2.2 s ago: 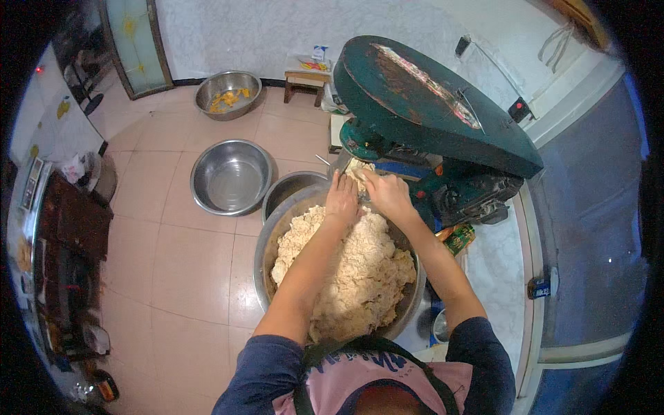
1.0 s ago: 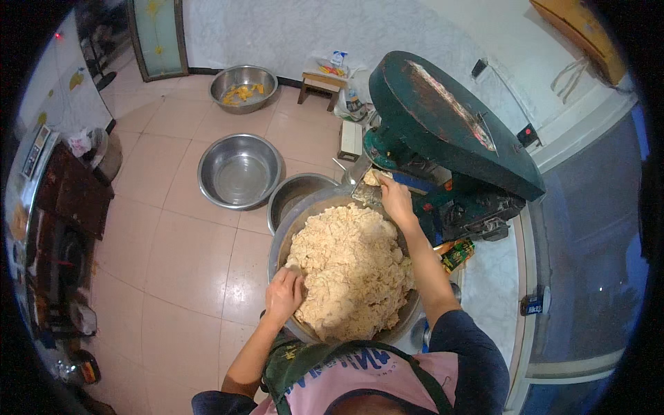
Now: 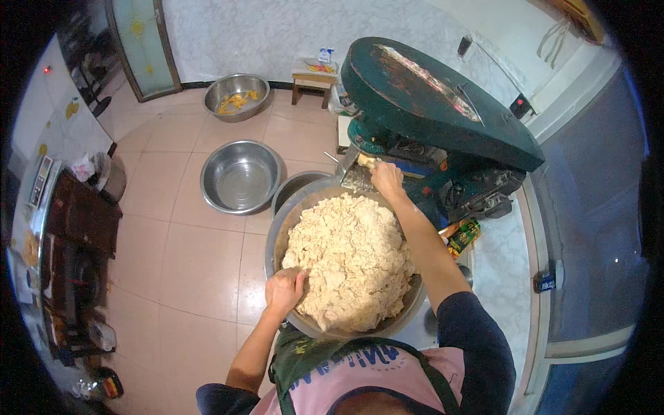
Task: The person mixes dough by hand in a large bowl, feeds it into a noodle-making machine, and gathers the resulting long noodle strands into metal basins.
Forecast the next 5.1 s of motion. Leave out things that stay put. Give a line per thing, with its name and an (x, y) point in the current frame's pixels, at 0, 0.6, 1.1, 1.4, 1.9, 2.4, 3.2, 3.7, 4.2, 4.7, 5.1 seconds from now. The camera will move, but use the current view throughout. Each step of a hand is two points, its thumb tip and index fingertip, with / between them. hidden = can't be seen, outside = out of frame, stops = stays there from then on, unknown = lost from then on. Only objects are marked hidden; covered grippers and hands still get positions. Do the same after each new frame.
wooden stick: (370, 164) (369, 162) (373, 168) (406, 238) (404, 253) (404, 252) (403, 253) (401, 253) (403, 255) (405, 256) (399, 254)
left hand: (303, 272)/(300, 275) (301, 270)/(297, 268) (326, 300)/(344, 269) (361, 242)/(348, 222) (323, 209)/(321, 184) (340, 260)/(331, 219) (332, 314)/(333, 258) (310, 291)/(309, 272) (373, 303)/(383, 253) (366, 312)/(381, 271) (360, 284)/(367, 264)
right hand: (373, 172)/(377, 171) (371, 170)/(374, 169) (377, 174)/(379, 169) (408, 243)/(409, 233) (408, 264)/(409, 250) (409, 262)/(410, 250) (406, 263)/(410, 251) stops

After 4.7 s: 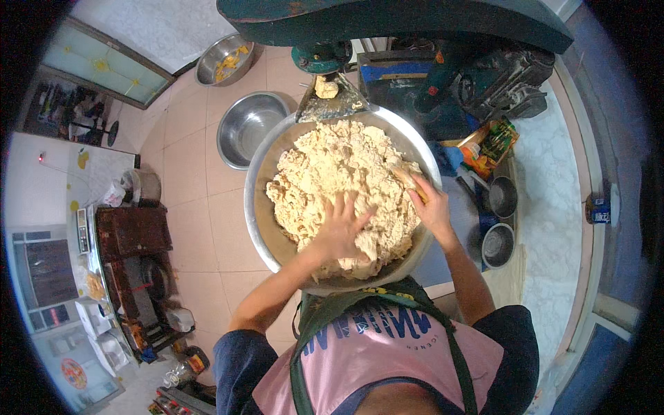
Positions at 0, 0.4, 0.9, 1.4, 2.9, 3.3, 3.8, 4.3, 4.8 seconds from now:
wooden stick: (408, 182) (401, 179) (397, 148) hidden hidden hidden (339, 85) (328, 83) hidden
lump of pale dough: hidden (360, 214) (320, 96) (316, 106) (322, 95) (320, 87) (325, 95) (320, 96) (318, 89)
left hand: (367, 255)/(377, 205) (356, 223)/(360, 199) (327, 114)/(312, 92) (340, 153)/(332, 115) (354, 126)/(327, 95) (342, 116)/(334, 98) (350, 125)/(334, 104) (324, 156)/(329, 150) (306, 158)/(310, 159)
right hand: (411, 192)/(415, 175) (408, 193)/(412, 177) (399, 157)/(400, 137) (348, 111)/(337, 97) (351, 90)/(352, 90) (339, 92)/(334, 85) (331, 89)/(343, 85) (326, 86)/(336, 84) (331, 94)/(332, 92)

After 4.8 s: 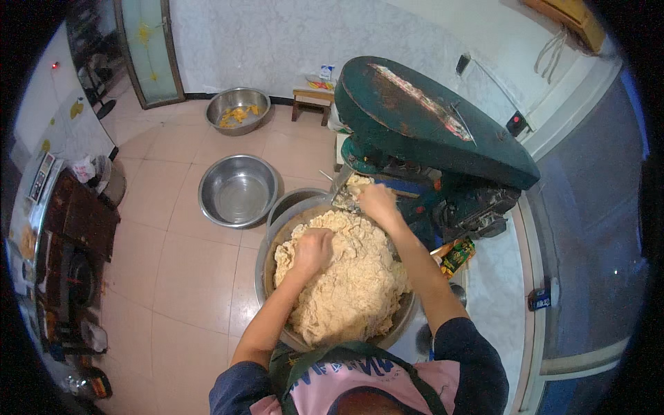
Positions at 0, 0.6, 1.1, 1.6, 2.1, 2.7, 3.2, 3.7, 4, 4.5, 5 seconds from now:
wooden stick: hidden hidden (364, 185) (362, 181) (359, 186) (366, 186) (371, 197) (414, 284) (418, 278) (417, 279) (345, 262)
lump of pale dough: hidden hidden hidden hidden hidden hidden hidden hidden hidden (374, 278) (343, 276)
left hand: (331, 236)/(332, 238) (376, 227)/(372, 202) (353, 227)/(350, 200) (355, 256)/(353, 232) (331, 264)/(302, 246) (349, 244)/(337, 222) (359, 250)/(354, 225) (352, 307)/(373, 288) (394, 296)/(406, 268) (375, 291)/(375, 264) (351, 286)/(335, 274)
right hand: (361, 192)/(360, 190) (373, 196)/(376, 197) (365, 195)/(361, 180) (364, 187)/(362, 178) (361, 197)/(361, 191) (363, 194)/(360, 181) (376, 205)/(375, 196) (410, 289)/(419, 275) (414, 286)/(423, 273) (410, 284)/(422, 271) (344, 266)/(352, 262)

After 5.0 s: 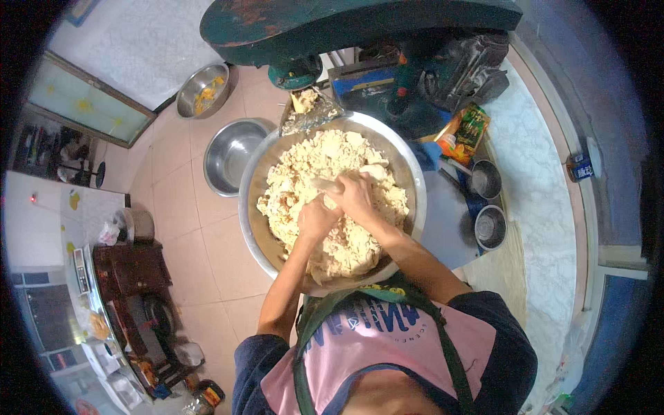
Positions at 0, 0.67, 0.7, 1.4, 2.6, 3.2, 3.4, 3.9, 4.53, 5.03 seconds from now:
wooden stick: (327, 186) (364, 143) (355, 139) hidden hidden hidden hidden (314, 97) (308, 102) (319, 94)
lump of pale dough: (332, 200) (304, 112) (301, 113) (315, 98) (314, 94) (317, 96) (321, 98) (306, 101) (302, 98) hidden
left hand: (343, 208)/(326, 201) (305, 124)/(292, 120) (304, 125)/(292, 121) (309, 138)/(307, 141) (306, 233)/(306, 225) (311, 239)/(308, 233) (313, 237)/(311, 231) (297, 243)/(294, 241) (295, 244)/(295, 244) (257, 260)/(258, 254)
right hand: (327, 190)/(335, 182) (358, 150)/(365, 148) (357, 147)/(363, 141) (315, 110)/(320, 109) (319, 90)/(326, 87) (321, 96)/(331, 93) (340, 99)/(348, 97) (325, 106)/(322, 94) (314, 113)/(312, 102) (324, 101)/(325, 90)

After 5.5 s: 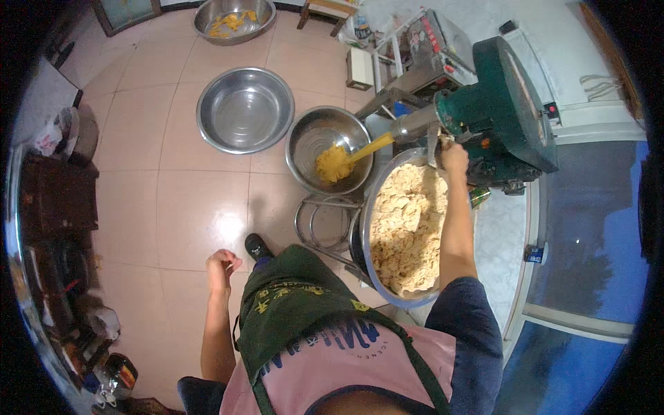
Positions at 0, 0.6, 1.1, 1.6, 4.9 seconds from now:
wooden stick: (445, 143) (210, 172) (221, 148) (276, 145) hidden
large shiny steel basin: (245, 111) (245, 111) (246, 106) (255, 97) (243, 109)
bunch of yellow noodle strands: (334, 164) (334, 164) (332, 155) (331, 158) outside
left hand: (224, 253)/(229, 258) (190, 142)/(196, 148) (245, 154)/(246, 141) (277, 144)/(270, 141) unknown
right hand: (445, 147)/(449, 148) (227, 156)/(224, 153) (308, 162)/(306, 158) (324, 162)/(320, 159) outside

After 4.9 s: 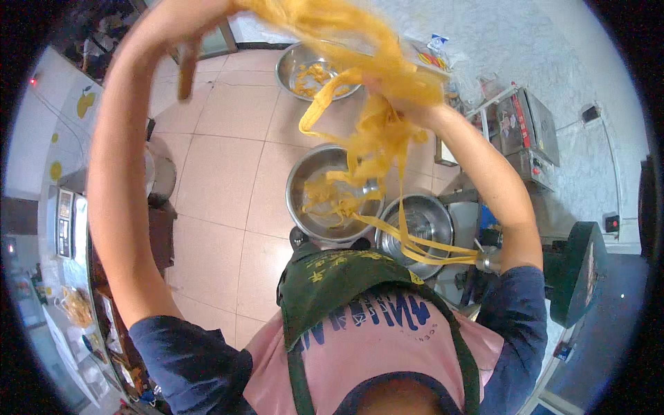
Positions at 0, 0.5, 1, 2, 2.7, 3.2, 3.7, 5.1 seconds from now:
wooden stick: (188, 71) (230, 87) (299, 166) (334, 207) (252, 167) (239, 102) (229, 17) (316, 326)
bunch of yellow noodle strands: (358, 67) (385, 58) (369, 200) (334, 204) (346, 162) (337, 196) (357, 197) (337, 193)
left hand: outside (293, 2)/outside (345, 192)/(347, 178) (326, 198)/(321, 197) (242, 123)/(244, 131) unknown
right hand: (388, 48)/(378, 57) (442, 20)/(432, 14) (381, 188)/(384, 177) (335, 208)/(335, 201) (442, 126)/(443, 125) (552, 32)/(557, 40) (420, 52)/(422, 51) (382, 190)/(383, 192)

